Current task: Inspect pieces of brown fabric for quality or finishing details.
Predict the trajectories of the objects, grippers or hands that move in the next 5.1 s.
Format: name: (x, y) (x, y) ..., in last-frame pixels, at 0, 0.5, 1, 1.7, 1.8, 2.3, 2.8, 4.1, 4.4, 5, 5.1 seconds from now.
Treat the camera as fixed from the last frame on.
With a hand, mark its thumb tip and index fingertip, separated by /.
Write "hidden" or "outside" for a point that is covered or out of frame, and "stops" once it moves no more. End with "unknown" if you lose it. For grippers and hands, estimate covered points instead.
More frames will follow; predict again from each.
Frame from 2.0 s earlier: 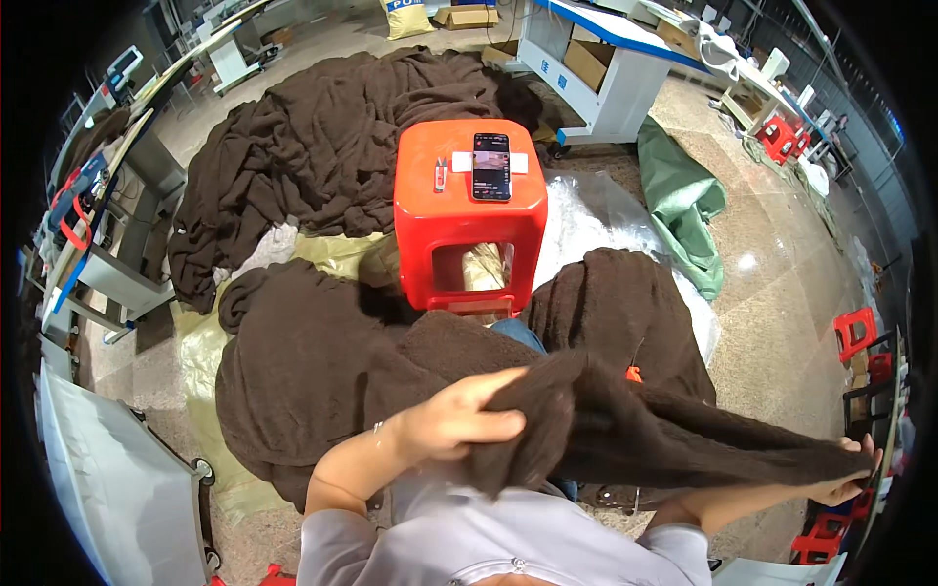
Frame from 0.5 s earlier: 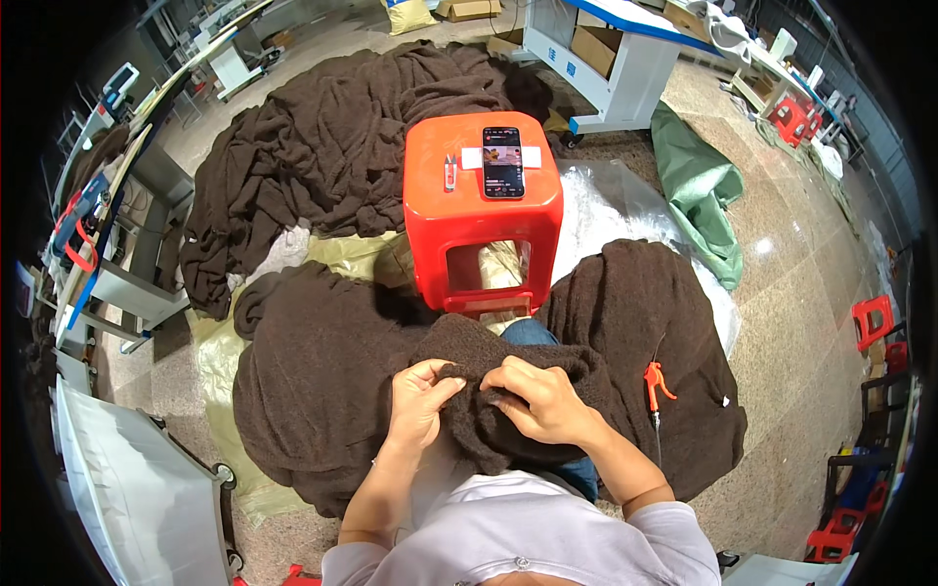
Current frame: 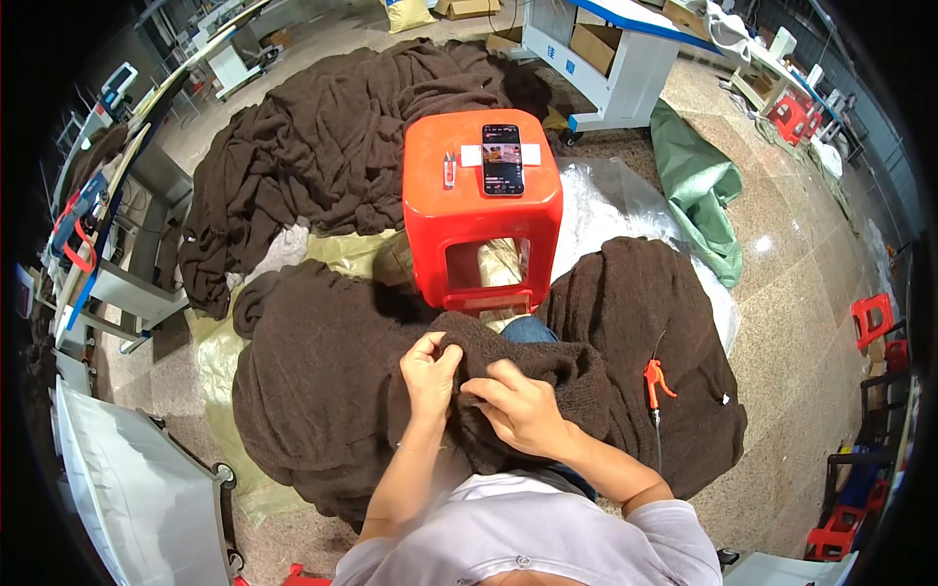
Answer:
brown fuzzy knit cardigan: (501, 384) (500, 382) (498, 386) (498, 387) (498, 388) (501, 393) (500, 390) (486, 401) (492, 400) stops
left hand: (456, 348)/(454, 341) (470, 388)/(479, 382) (474, 394)/(471, 386) (474, 384)/(487, 367) (475, 394)/(500, 362) (468, 380)/(466, 382) (471, 380)/(472, 375) (479, 372)/(477, 363) stops
right hand: (487, 402)/(472, 388) (488, 416)/(487, 406) (492, 405)/(487, 382) (504, 386)/(508, 380) (508, 386)/(507, 375) (478, 408)/(485, 359) (488, 389)/(492, 371) (489, 353)/(494, 360) (485, 358)/(489, 362) (481, 368)/(488, 363) (481, 366)/(490, 361)

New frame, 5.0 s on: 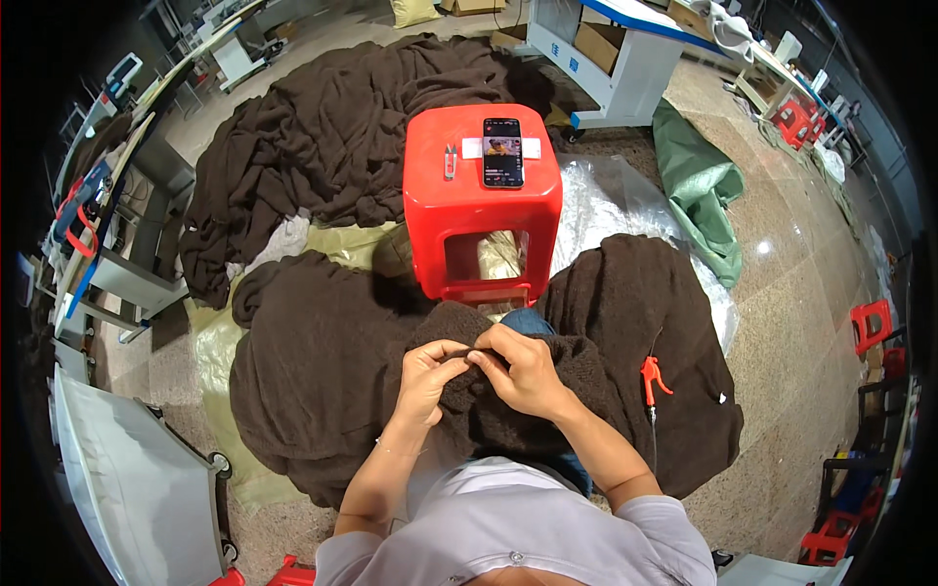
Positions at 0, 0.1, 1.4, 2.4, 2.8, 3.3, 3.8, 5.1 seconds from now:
left hand: (472, 361)/(473, 355) (472, 358)/(473, 351) (427, 327)/(436, 324) (484, 351)/(485, 343) (481, 367)/(474, 356) (482, 366)/(475, 358) (486, 377)/(480, 369) (430, 352)/(430, 343)
right hand: (476, 356)/(484, 351) (477, 354)/(485, 349) (593, 334)/(588, 312) (516, 367)/(504, 359) (512, 366)/(493, 334) (498, 388)/(494, 365) (501, 396)/(503, 379) (574, 357)/(562, 333)

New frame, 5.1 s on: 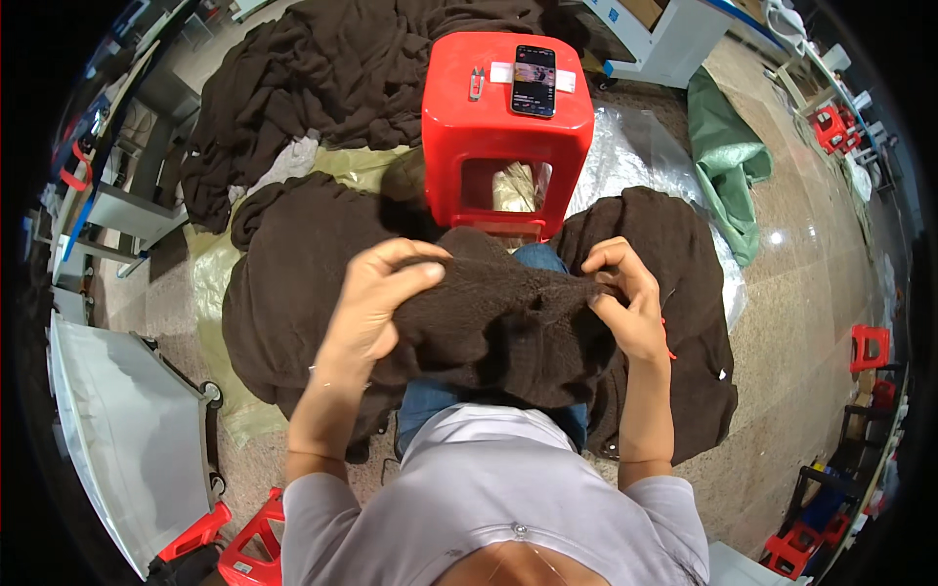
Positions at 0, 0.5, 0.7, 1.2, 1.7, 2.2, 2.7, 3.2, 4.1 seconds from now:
left hand: (438, 272)/(440, 263) (503, 290)/(501, 266) (492, 280)/(495, 272) (473, 260)/(479, 249) (481, 270)/(491, 261) (495, 286)/(499, 272) (478, 261)/(483, 247) (450, 265)/(453, 257) (498, 268)/(506, 267)
right hand: (595, 298)/(586, 270) (526, 257)/(532, 263) (519, 264)/(527, 270) (498, 287)/(506, 284) (519, 268)/(526, 269) (515, 259)/(520, 264) (498, 273)/(503, 276) (546, 297)/(556, 275) (528, 306)/(530, 288)

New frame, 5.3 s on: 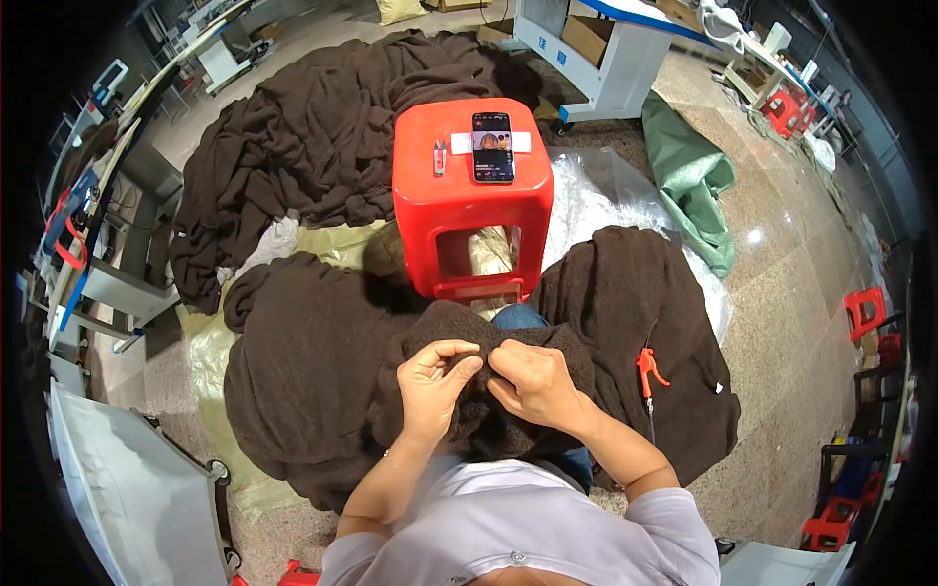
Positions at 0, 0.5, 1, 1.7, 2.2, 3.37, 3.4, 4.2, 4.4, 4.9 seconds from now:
left hand: (477, 361)/(471, 347) (476, 368)/(475, 363) (474, 367)/(473, 368) (454, 366)/(460, 354) (471, 367)/(468, 360) (460, 355)/(463, 342) (460, 353)/(462, 339) (415, 337)/(418, 327) (410, 329)/(423, 326) (457, 338)/(468, 333)
right hand: (492, 378)/(504, 370) (501, 386)/(504, 374) (500, 380)/(501, 367) (532, 352)/(521, 336) (481, 379)/(480, 351) (476, 359)/(483, 354) (475, 360)/(483, 354) (549, 350)/(549, 327) (573, 337)/(574, 320) (565, 348)/(558, 335)

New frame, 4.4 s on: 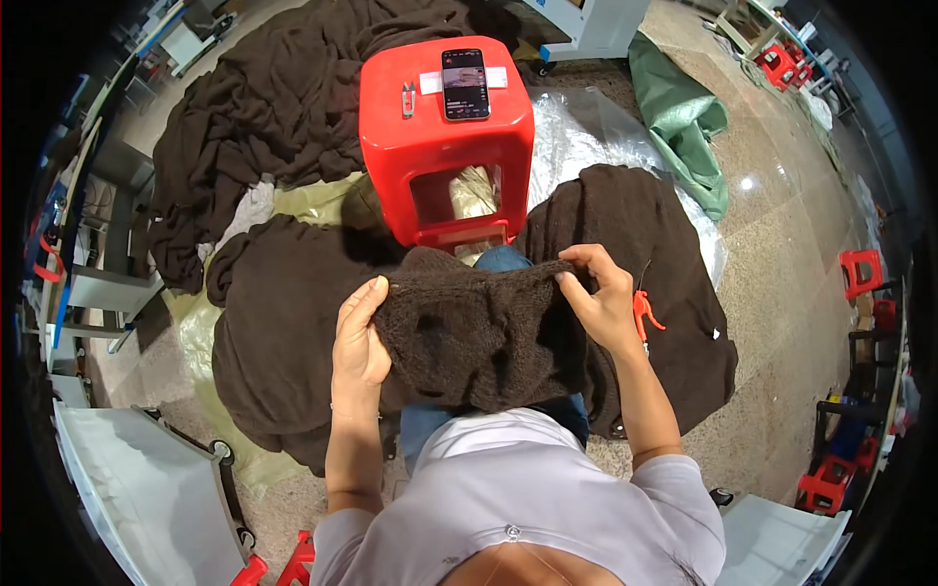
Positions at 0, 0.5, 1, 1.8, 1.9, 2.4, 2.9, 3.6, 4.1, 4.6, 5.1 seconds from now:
brown fuzzy knit cardigan: (481, 334) (480, 333) (471, 337) (468, 343) (465, 339) (468, 331) (471, 323) (235, 211) (223, 200) stops
left hand: (379, 282)/(394, 278) (430, 288)/(442, 282) (447, 295)/(455, 288) (445, 324)/(447, 322) (445, 313)/(447, 313) (454, 318)/(453, 317) (452, 382)/(431, 278) unknown
right hand: (561, 279)/(561, 262) (551, 293)/(542, 279) (483, 314)/(476, 304) (473, 343)/(474, 332) (468, 336)/(477, 331) (477, 324)/(475, 311) (497, 320)/(481, 303) (471, 286)/(460, 266) (469, 337)/(463, 323) (456, 336)/(458, 328) (443, 345)/(450, 333)

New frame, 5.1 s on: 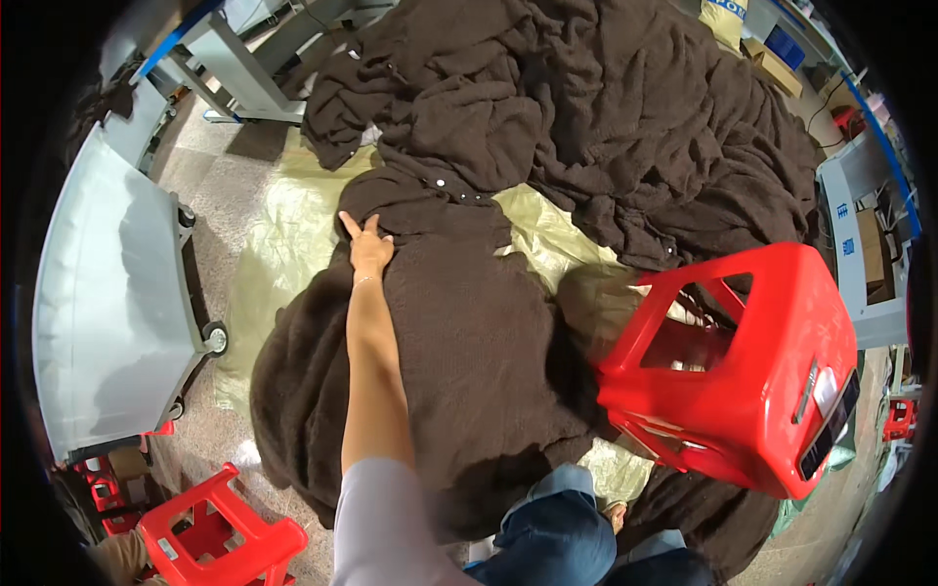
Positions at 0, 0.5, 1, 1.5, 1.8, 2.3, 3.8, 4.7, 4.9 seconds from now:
brown fuzzy knit cardigan: (462, 337) (450, 337) hidden hidden hidden (555, 550) outside outside outside
left hand: (390, 237)/(378, 217) (361, 241)/(356, 232) unknown
right hand: (556, 562)/(573, 562) (553, 584)/(578, 571) outside unknown

